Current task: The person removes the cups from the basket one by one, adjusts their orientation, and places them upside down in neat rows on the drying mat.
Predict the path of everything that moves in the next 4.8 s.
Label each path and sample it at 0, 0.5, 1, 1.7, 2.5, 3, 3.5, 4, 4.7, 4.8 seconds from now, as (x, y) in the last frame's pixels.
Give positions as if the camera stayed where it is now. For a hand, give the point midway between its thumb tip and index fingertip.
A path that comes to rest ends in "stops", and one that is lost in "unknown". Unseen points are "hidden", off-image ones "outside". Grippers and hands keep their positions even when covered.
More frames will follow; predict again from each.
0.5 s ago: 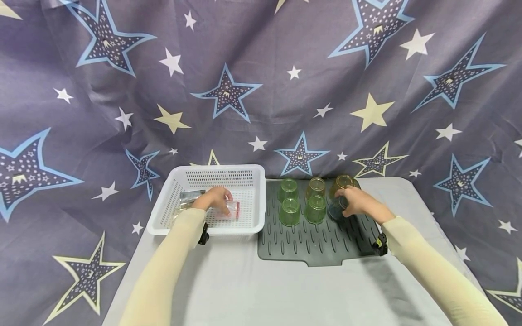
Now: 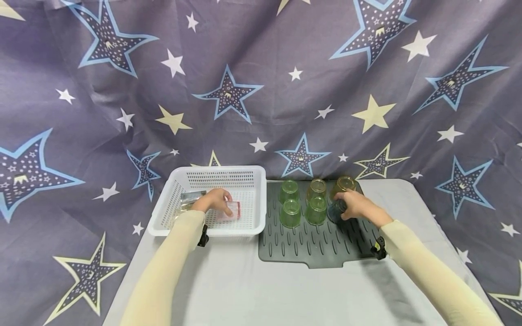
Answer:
pink glass cup: (228, 210) (229, 210) (229, 210) (228, 211) (235, 184) (244, 169) (258, 166) (277, 170) (287, 181) (287, 181)
left hand: (225, 208) (225, 208) (227, 208) (226, 209) (228, 182) (238, 165) (252, 161) (270, 167) (282, 176) (282, 176)
right hand: (331, 207) (328, 207) (328, 206) (329, 207) (329, 207) (329, 206) (320, 182) (297, 166) (283, 178) (283, 178)

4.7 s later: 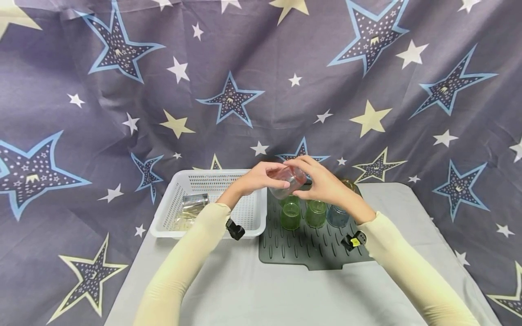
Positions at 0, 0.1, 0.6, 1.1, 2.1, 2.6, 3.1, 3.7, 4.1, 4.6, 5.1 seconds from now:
pink glass cup: (287, 182) (287, 182) (287, 181) (292, 181) (297, 190) (297, 199) (298, 211) (297, 225) (295, 228) stops
tall amber glass: (187, 219) (187, 219) (187, 219) (187, 219) (187, 219) (187, 219) (187, 219) (201, 216) stops
left hand: (282, 178) (282, 178) (283, 175) (263, 161) (218, 187) (199, 204) (193, 211) (189, 217) (188, 218) (187, 219) (184, 220)
right hand: (283, 179) (283, 179) (284, 180) (288, 180) (293, 189) (292, 199) (293, 209) (292, 222) (290, 224) stops

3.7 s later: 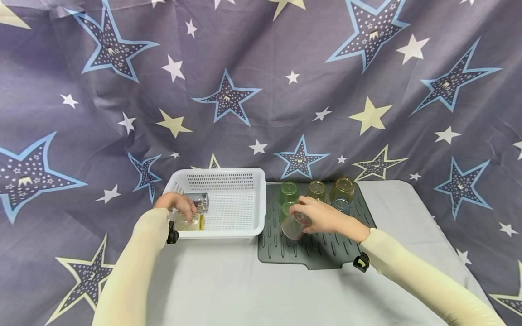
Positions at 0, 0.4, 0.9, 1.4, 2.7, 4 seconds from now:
pink glass cup: (295, 225) (293, 228) (294, 231) (295, 231) (293, 235) (290, 237)
tall amber glass: (188, 222) (188, 221) (189, 219) (191, 219) (201, 211) (215, 192)
left hand: (187, 217) (187, 218) (185, 219) (183, 219) (196, 205) (214, 184)
right hand: (290, 222) (288, 224) (288, 226) (290, 228) (288, 232) (282, 234)

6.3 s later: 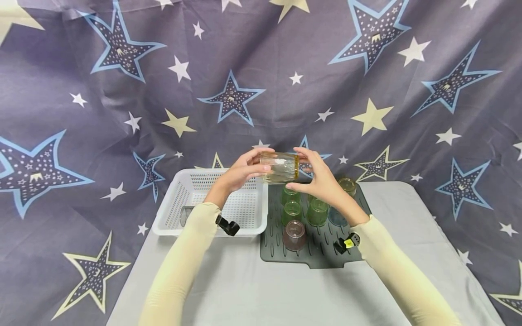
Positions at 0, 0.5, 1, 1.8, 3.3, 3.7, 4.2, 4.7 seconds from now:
tall amber glass: (280, 168) (288, 169) (288, 170) (295, 171) (314, 186) (318, 193) (320, 205) (322, 214)
tall smoky gray glass: (189, 216) (189, 216) (189, 216) (189, 216) (189, 216) (203, 209) stops
left hand: (264, 160) (273, 160) (272, 161) (232, 163) (191, 206) (188, 211) (188, 214) (192, 211)
right hand: (284, 167) (283, 169) (282, 169) (290, 170) (306, 184) (309, 191) (312, 201) (314, 211)

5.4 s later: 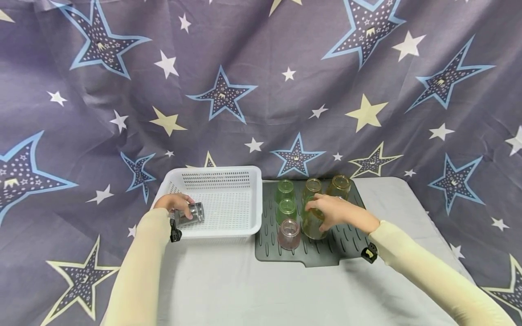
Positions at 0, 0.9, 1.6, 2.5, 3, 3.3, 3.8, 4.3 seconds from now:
tall smoky gray glass: (189, 214) (194, 211) (198, 210) (201, 202) (208, 194) (214, 185) (230, 175) (241, 165)
left hand: (186, 211) (191, 208) (194, 208) (197, 196) (202, 189) (208, 179) (224, 169) (235, 161)

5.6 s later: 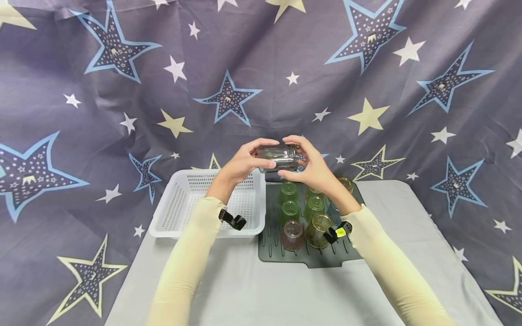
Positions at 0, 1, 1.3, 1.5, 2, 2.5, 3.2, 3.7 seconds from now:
tall smoky gray glass: (278, 158) (282, 161) (283, 161) (283, 161) (289, 162) (308, 161) (324, 161) (335, 163)
left hand: (269, 155) (273, 158) (272, 158) (272, 158) (278, 159) (264, 158) (256, 183) (256, 193)
right hand: (275, 157) (279, 159) (278, 160) (278, 159) (284, 161) (303, 159) (319, 159) (328, 162)

